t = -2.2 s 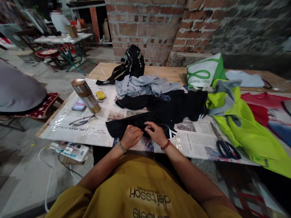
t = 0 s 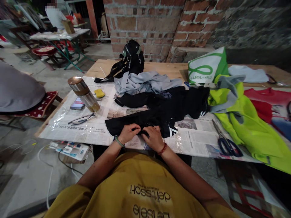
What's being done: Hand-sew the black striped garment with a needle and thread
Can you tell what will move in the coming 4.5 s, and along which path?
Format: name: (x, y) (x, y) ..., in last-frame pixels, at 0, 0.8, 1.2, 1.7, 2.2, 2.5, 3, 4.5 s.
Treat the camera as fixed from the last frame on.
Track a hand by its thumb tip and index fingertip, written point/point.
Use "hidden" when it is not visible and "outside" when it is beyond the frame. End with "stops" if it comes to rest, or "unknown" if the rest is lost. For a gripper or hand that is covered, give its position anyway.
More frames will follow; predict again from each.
right hand: (142, 133)/(142, 131) (142, 129)/(141, 130) (142, 129)/(140, 130) (143, 129)/(141, 129) (143, 129)/(142, 130) (144, 128)/(143, 129) (143, 126)/(142, 126) (143, 121)/(144, 122)

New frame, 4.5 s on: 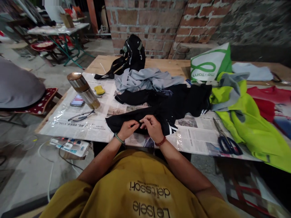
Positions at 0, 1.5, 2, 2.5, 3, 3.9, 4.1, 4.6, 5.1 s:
sewing needle with thread: (141, 122) (180, 93) (164, 107) (143, 131) (141, 129) stops
right hand: (143, 119)/(144, 120) (182, 96)/(180, 92) (167, 110)/(164, 107) (144, 133)/(142, 133) (143, 132)/(141, 132) stops

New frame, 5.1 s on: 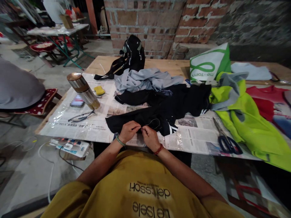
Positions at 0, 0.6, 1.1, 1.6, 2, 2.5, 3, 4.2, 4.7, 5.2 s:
sewing needle with thread: (141, 128) (142, 128) (142, 128) (155, 122) (143, 122) (143, 123) (143, 123) (142, 123) (144, 116) (148, 111)
right hand: (143, 130)/(140, 132) (144, 128)/(141, 130) (144, 129)/(145, 129) (156, 124)/(155, 121) (142, 122)/(142, 124) (143, 122)/(143, 124) (144, 121)/(144, 122) (142, 119)/(144, 121) (145, 113)/(147, 114) (153, 109)/(153, 107)

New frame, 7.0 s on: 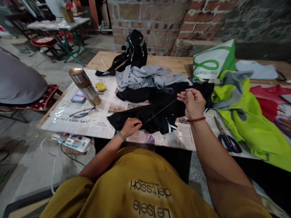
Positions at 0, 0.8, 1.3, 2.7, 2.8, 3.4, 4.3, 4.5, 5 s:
sewing needle with thread: (178, 97) (153, 113) (164, 112) (150, 122) (150, 124) (147, 127) (150, 125) (146, 126) (145, 127)
left hand: (141, 124)/(142, 125) (143, 125)/(143, 125) (126, 128)/(133, 127) (145, 132)/(146, 133) (145, 132)/(146, 133) (145, 133)/(146, 133) (146, 133)/(146, 133) (147, 133)/(146, 133) (145, 131)/(144, 133)
right hand: (189, 90)/(186, 90) (157, 113)/(154, 113) (166, 112)/(164, 111) (155, 123)/(150, 122) (154, 125)/(149, 124) (152, 129)/(147, 128) (152, 125)/(150, 126) (149, 126)/(146, 127) (146, 128)/(144, 126)

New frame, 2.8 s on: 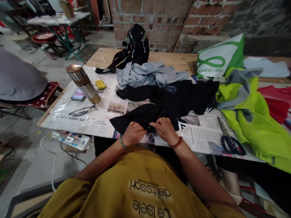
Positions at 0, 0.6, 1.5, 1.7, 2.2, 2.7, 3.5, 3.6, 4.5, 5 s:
sewing needle with thread: (150, 124) (147, 127) (150, 125) (146, 126) (145, 127) (150, 124) (147, 128) (147, 128) (145, 129) (143, 124)
left hand: (145, 132)/(146, 132) (145, 133)/(145, 133) (145, 133)/(146, 133) (146, 133)/(145, 132) (145, 131)/(143, 132) (143, 134)/(145, 134) (143, 134)/(145, 134) (143, 134)/(145, 134) (144, 132)/(144, 132) (142, 126)/(142, 128)
right hand: (154, 125)/(149, 124) (151, 129)/(146, 128) (152, 125)/(149, 126) (149, 126)/(146, 127) (146, 128)/(144, 126) (151, 123)/(150, 125) (148, 127)/(148, 130) (148, 127)/(147, 131) (146, 128)/(147, 134) (146, 129)/(143, 125)

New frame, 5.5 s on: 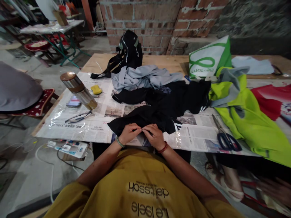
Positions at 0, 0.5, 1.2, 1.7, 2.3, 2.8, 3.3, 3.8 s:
sewing needle with thread: (142, 129) (144, 128) (144, 126) (142, 127) (143, 121) (160, 105) (164, 104) (166, 105)
right hand: (143, 130)/(141, 130) (145, 129)/(143, 129) (145, 128)/(143, 129) (144, 127)/(142, 129) (146, 121)/(145, 121) (162, 103)/(162, 103) (166, 101)/(167, 103) (167, 103)/(168, 104)

